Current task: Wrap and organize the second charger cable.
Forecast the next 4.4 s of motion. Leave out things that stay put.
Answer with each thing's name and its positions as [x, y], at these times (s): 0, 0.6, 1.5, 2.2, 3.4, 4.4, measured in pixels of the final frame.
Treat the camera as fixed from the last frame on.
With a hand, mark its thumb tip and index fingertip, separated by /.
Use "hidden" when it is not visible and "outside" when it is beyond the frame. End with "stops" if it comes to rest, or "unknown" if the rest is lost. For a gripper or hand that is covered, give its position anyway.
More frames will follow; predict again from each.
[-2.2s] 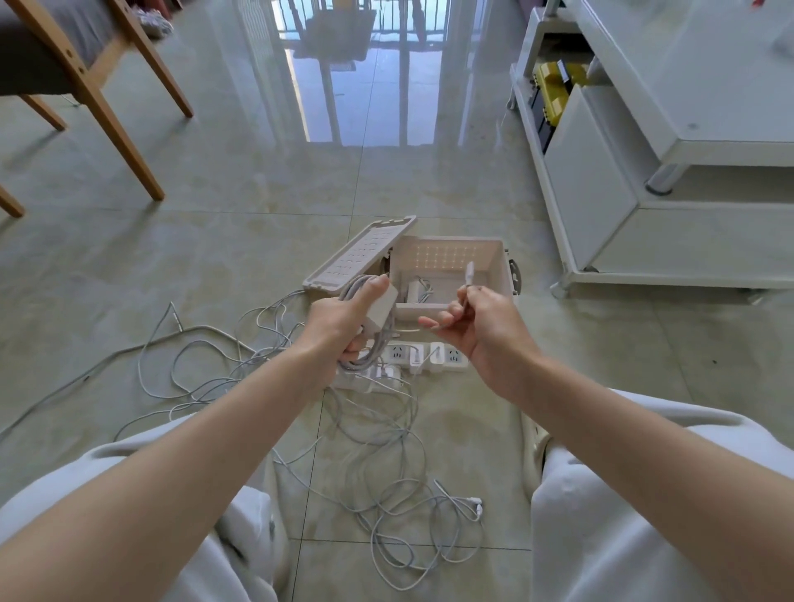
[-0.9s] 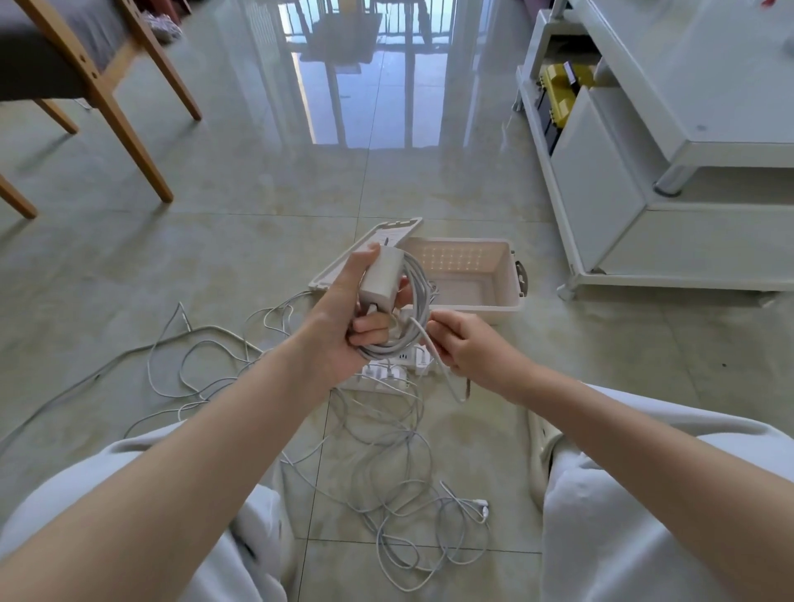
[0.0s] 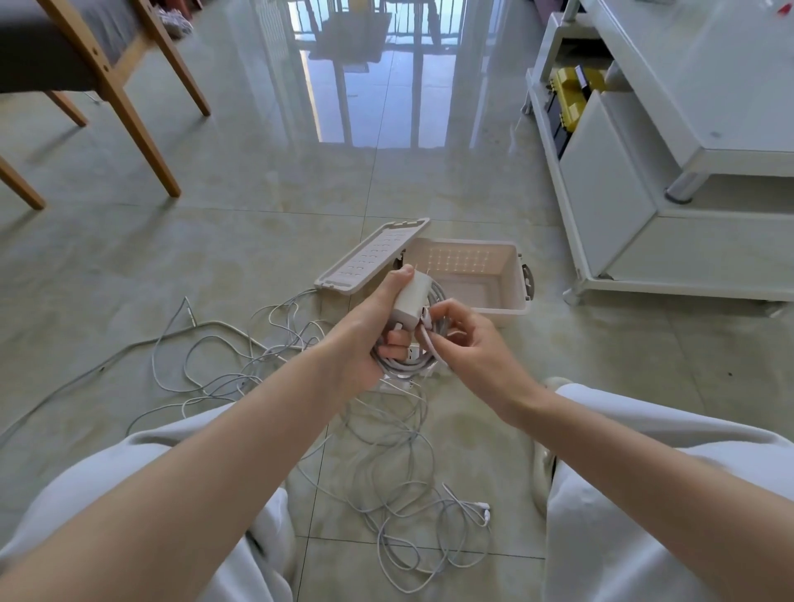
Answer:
white charger with cable: [412, 308] [392, 306] [380, 289] [412, 308] [409, 311] [431, 318]
left hand: [418, 271]/[426, 313] [393, 271]/[397, 306] [373, 253]/[393, 278] [409, 271]/[420, 306] [409, 277]/[418, 309] [451, 290]/[436, 318]
right hand: [412, 327]/[419, 327] [430, 319]/[438, 321] [476, 302]/[465, 306] [440, 328]/[423, 319] [481, 277]/[477, 284] [453, 296]/[428, 311]

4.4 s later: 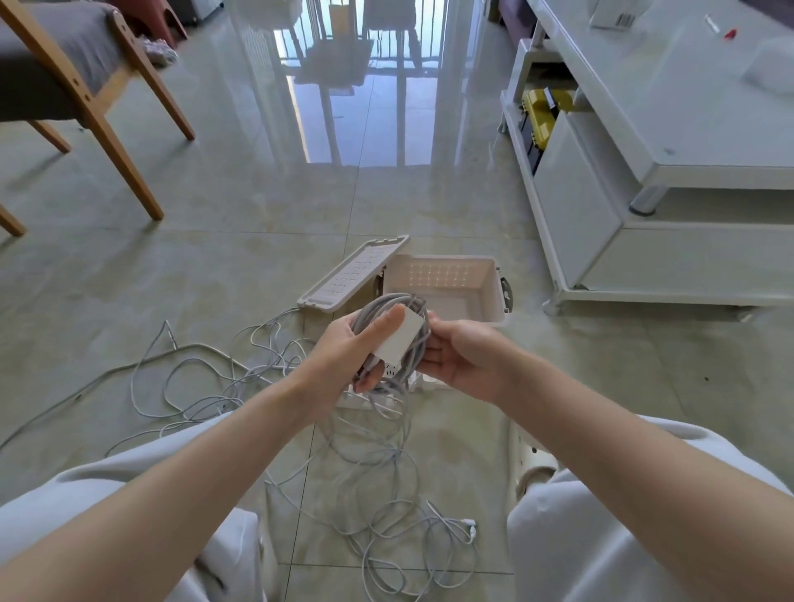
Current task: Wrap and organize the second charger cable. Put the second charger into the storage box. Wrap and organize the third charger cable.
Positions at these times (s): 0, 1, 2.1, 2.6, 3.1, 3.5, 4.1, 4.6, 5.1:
white charger with cable: [397, 335] [413, 293] [443, 299] [430, 305] [440, 305] stops
white charger with cable: [430, 373] [430, 373] [430, 373] [430, 373] [430, 373] [429, 377] [431, 380] [438, 373] [440, 339]
left hand: [410, 308]/[404, 335] [412, 253]/[419, 267] [392, 323]/[397, 314] [387, 334]/[392, 324] [394, 343]/[407, 329] [415, 363]/[418, 357] [415, 366]/[416, 374] [416, 367]/[417, 374] [450, 340]/[444, 332]
right hand: [421, 312]/[396, 328] [394, 264]/[393, 279] [432, 295]/[456, 290] [446, 303]/[436, 286] [437, 329]/[421, 317] [419, 390]/[418, 367] [423, 389]/[422, 370] [436, 392]/[429, 363] [438, 364]/[441, 331]

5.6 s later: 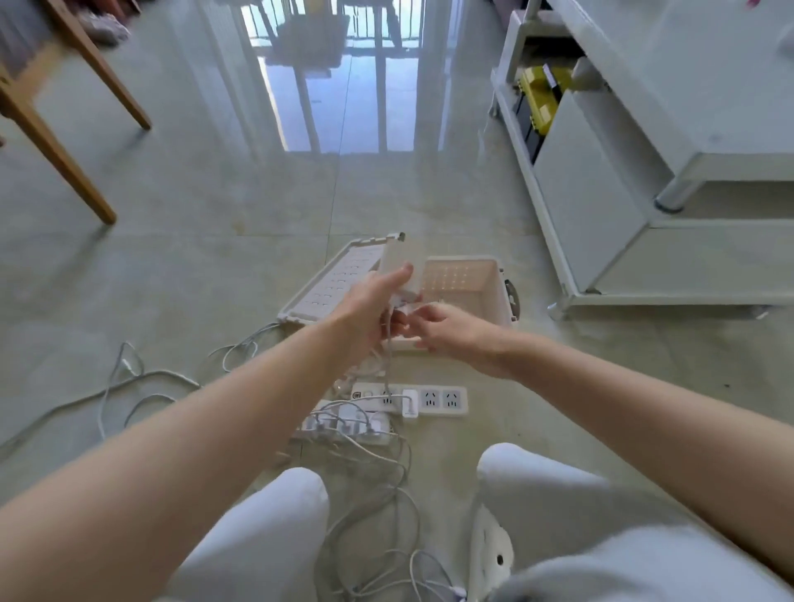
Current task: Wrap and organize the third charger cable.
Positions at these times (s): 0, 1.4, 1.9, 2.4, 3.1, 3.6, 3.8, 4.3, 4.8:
white charger with cable: [401, 302] [340, 403] [343, 377] [327, 312] [351, 388] [319, 331] [305, 308] [360, 293] [366, 331]
left hand: [415, 269]/[418, 294] [369, 372]/[339, 379] [352, 351]/[324, 346] [319, 271]/[358, 296] [368, 351]/[351, 394] [332, 306]/[303, 322] [315, 293]/[291, 289] [343, 266]/[395, 291] [366, 313]/[404, 355]
right hand: [396, 321]/[391, 330] [401, 337]/[420, 371] [392, 333]/[399, 360] [324, 433]/[319, 464] [397, 374]/[422, 395] [368, 343]/[374, 362] [340, 386]/[330, 414] [334, 453]/[337, 495] [379, 410]/[398, 440]

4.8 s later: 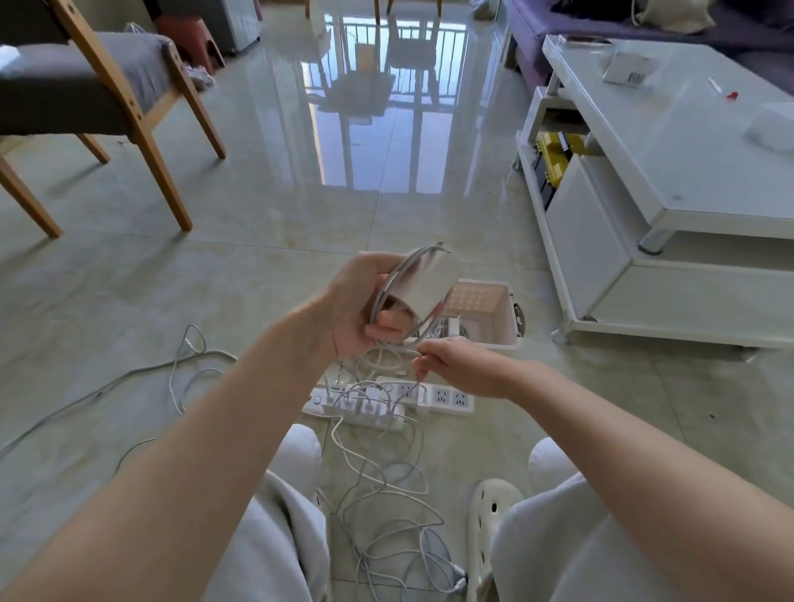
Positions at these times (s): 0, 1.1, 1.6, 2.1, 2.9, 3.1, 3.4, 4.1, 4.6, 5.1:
white charger with cable: [416, 285] [343, 347] [319, 313] [379, 300] [379, 339] [373, 332] [378, 306] [394, 293] [412, 294] [386, 339]
left hand: [418, 273]/[438, 297] [353, 341]/[337, 358] [314, 287]/[320, 317] [371, 285]/[403, 306] [388, 309]/[384, 332] [380, 315]/[364, 327] [377, 294]/[357, 298] [383, 265]/[397, 288] [411, 274]/[444, 297] [399, 309]/[385, 330]
right hand: [411, 357]/[423, 378] [379, 330]/[407, 341] [315, 366]/[311, 373] [399, 371]/[403, 391] [425, 331]/[472, 338] [420, 327]/[441, 339] [405, 322]/[402, 335] [382, 396]/[370, 397] [438, 366]/[434, 382] [442, 319]/[466, 336]

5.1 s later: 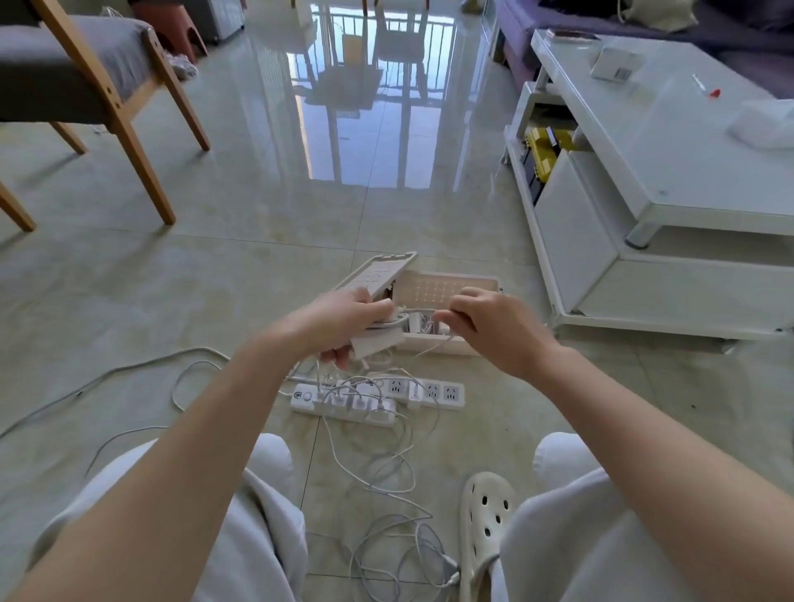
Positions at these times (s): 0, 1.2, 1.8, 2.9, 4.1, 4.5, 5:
white charger with cable: [378, 334] [396, 273] [406, 318] [391, 295] [387, 338] [370, 312] [376, 297]
left hand: [391, 303]/[378, 324] [377, 263]/[403, 267] [415, 285]/[424, 318] [387, 279]/[370, 285] [412, 300]/[402, 329] [371, 283]/[358, 295] [373, 277]/[355, 286]
right hand: [435, 313]/[459, 330] [409, 373]/[389, 371] [453, 322]/[463, 339] [399, 343]/[395, 356] [434, 319]/[453, 335] [434, 310]/[417, 321] [384, 352]/[373, 377]

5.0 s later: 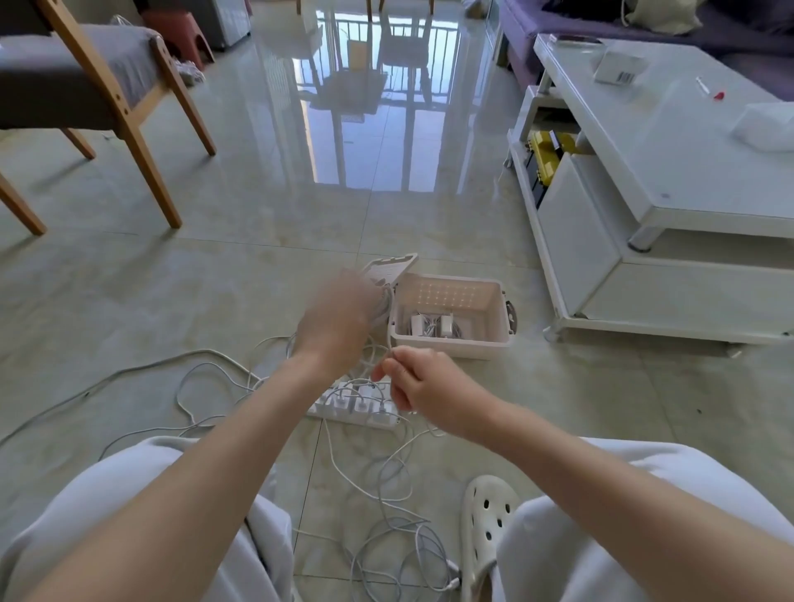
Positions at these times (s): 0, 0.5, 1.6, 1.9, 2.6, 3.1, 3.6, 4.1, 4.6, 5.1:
white charger with cable: [376, 300] [391, 293] [397, 284] [413, 284] [434, 316] [400, 335] [379, 301] [366, 289] [377, 293] [389, 305]
left hand: [373, 281]/[355, 289] [403, 269]/[397, 284] [397, 262]/[404, 273] [422, 286]/[409, 273] [426, 288]/[440, 308] [382, 291]/[394, 316] [343, 268]/[366, 294] [322, 262]/[364, 289] [351, 263]/[385, 290] [378, 277]/[391, 316]
right hand: [383, 355]/[372, 380] [382, 372]/[369, 392] [393, 353]/[379, 347] [412, 328]/[409, 342] [450, 290]/[432, 308] [445, 278]/[424, 306] [443, 311]/[432, 313] [414, 331]/[401, 332] [411, 332]/[399, 342] [392, 348]/[382, 355]

